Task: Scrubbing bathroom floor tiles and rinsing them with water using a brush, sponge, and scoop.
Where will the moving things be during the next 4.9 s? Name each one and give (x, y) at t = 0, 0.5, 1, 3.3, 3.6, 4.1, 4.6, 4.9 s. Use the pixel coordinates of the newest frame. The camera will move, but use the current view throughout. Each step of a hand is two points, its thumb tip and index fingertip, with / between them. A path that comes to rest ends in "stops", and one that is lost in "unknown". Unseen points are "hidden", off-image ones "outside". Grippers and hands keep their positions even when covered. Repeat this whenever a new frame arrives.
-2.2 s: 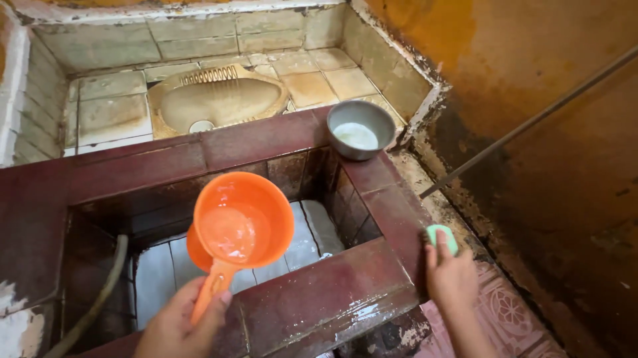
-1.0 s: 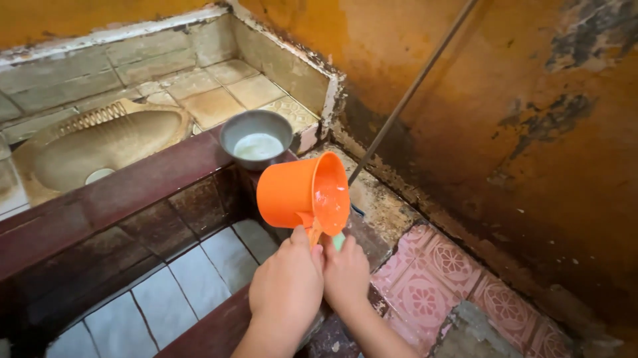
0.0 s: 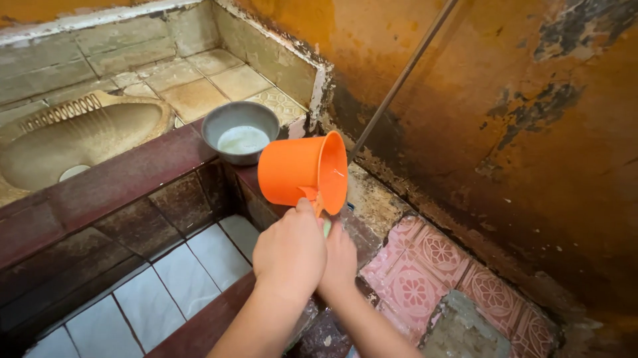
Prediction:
orange plastic water scoop: (304, 174) (302, 169) (311, 169) hidden outside (77, 310) (51, 329) (40, 342)
light green scrub brush: (326, 228) (330, 220) (345, 211) (334, 201) (203, 196) (52, 186) (55, 188) outside
right hand: (318, 241)/(325, 228) (320, 223)/(333, 226) (325, 222)/(337, 224) (319, 212)/(327, 191) (205, 209)/(211, 182) (55, 203)/(74, 193) (38, 206)/(63, 199) outside

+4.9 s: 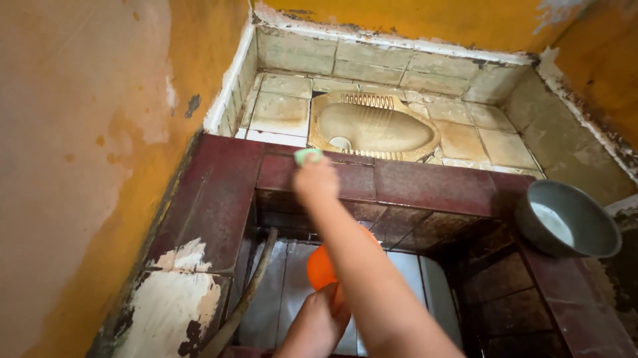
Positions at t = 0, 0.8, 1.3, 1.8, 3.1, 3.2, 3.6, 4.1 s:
orange plastic water scoop: (327, 265) (315, 270) (313, 259) (325, 261) (247, 168) (249, 155) (302, 109) (321, 155)
light green scrub brush: (308, 157) (297, 154) (280, 149) (355, 156) (407, 158) (406, 158) (406, 157) (416, 158)
left hand: (346, 303)/(337, 299) (345, 297)/(340, 309) (341, 333)/(340, 337) (335, 297)/(333, 294) (289, 207)/(277, 206) (289, 188)/(279, 191) (315, 169)/(309, 160) (334, 232)/(311, 203)
right hand: (312, 171)/(317, 161) (297, 163)/(304, 157) (283, 161)/(289, 154) (353, 163)/(359, 158) (394, 169)/(405, 154) (393, 170)/(404, 154) (393, 170)/(403, 153) (404, 167)/(411, 152)

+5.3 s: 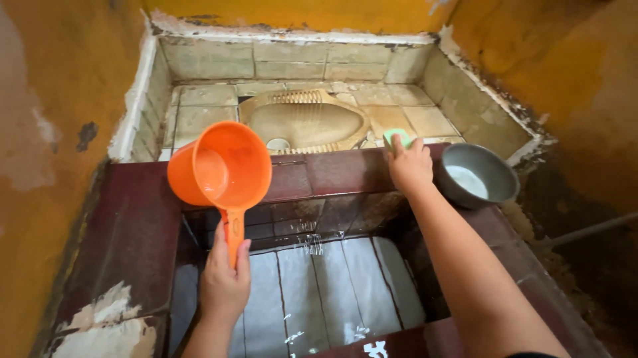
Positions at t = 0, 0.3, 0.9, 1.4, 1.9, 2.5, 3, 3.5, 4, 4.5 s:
orange plastic water scoop: (221, 169) (226, 171) (277, 175) (313, 233) (342, 273) (324, 214) (374, 200) (220, 219) (165, 229) (346, 256)
light green scrub brush: (398, 140) (478, 140) (471, 175) stops
left hand: (247, 247)/(222, 222) (246, 249)/(224, 223) (275, 258)/(265, 240) (310, 322)/(297, 308) (295, 303)/(277, 285) (258, 236)/(244, 225) (255, 237)/(237, 226) (163, 251)/(160, 237) (167, 281)/(141, 277) (302, 354)/(279, 318)
right hand: (391, 152)/(399, 137) (465, 149)/(473, 141) (376, 192)/(383, 206) (346, 274)/(356, 272) (357, 289)/(358, 295) (337, 217)/(325, 208) (356, 210)/(357, 207) (208, 297)/(220, 286) (232, 306)/(219, 270) (355, 277)/(356, 270)

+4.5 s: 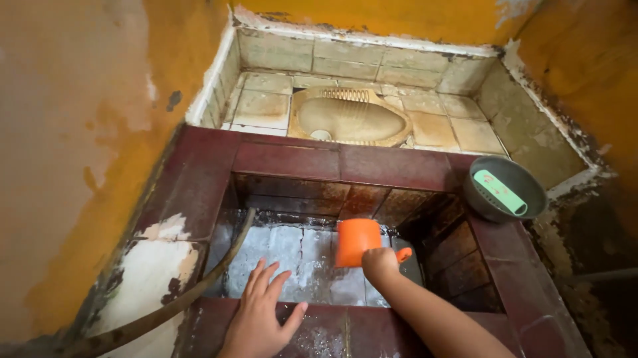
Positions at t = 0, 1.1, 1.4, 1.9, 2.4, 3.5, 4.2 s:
orange plastic water scoop: (360, 243) (491, 267) outside outside outside outside (631, 302)
left hand: (303, 304)/(290, 274) (391, 310)/(372, 277) (564, 321)/(515, 291) outside outside outside outside
right hand: (365, 263)/(367, 257) (488, 299)/(480, 298) outside outside outside outside outside

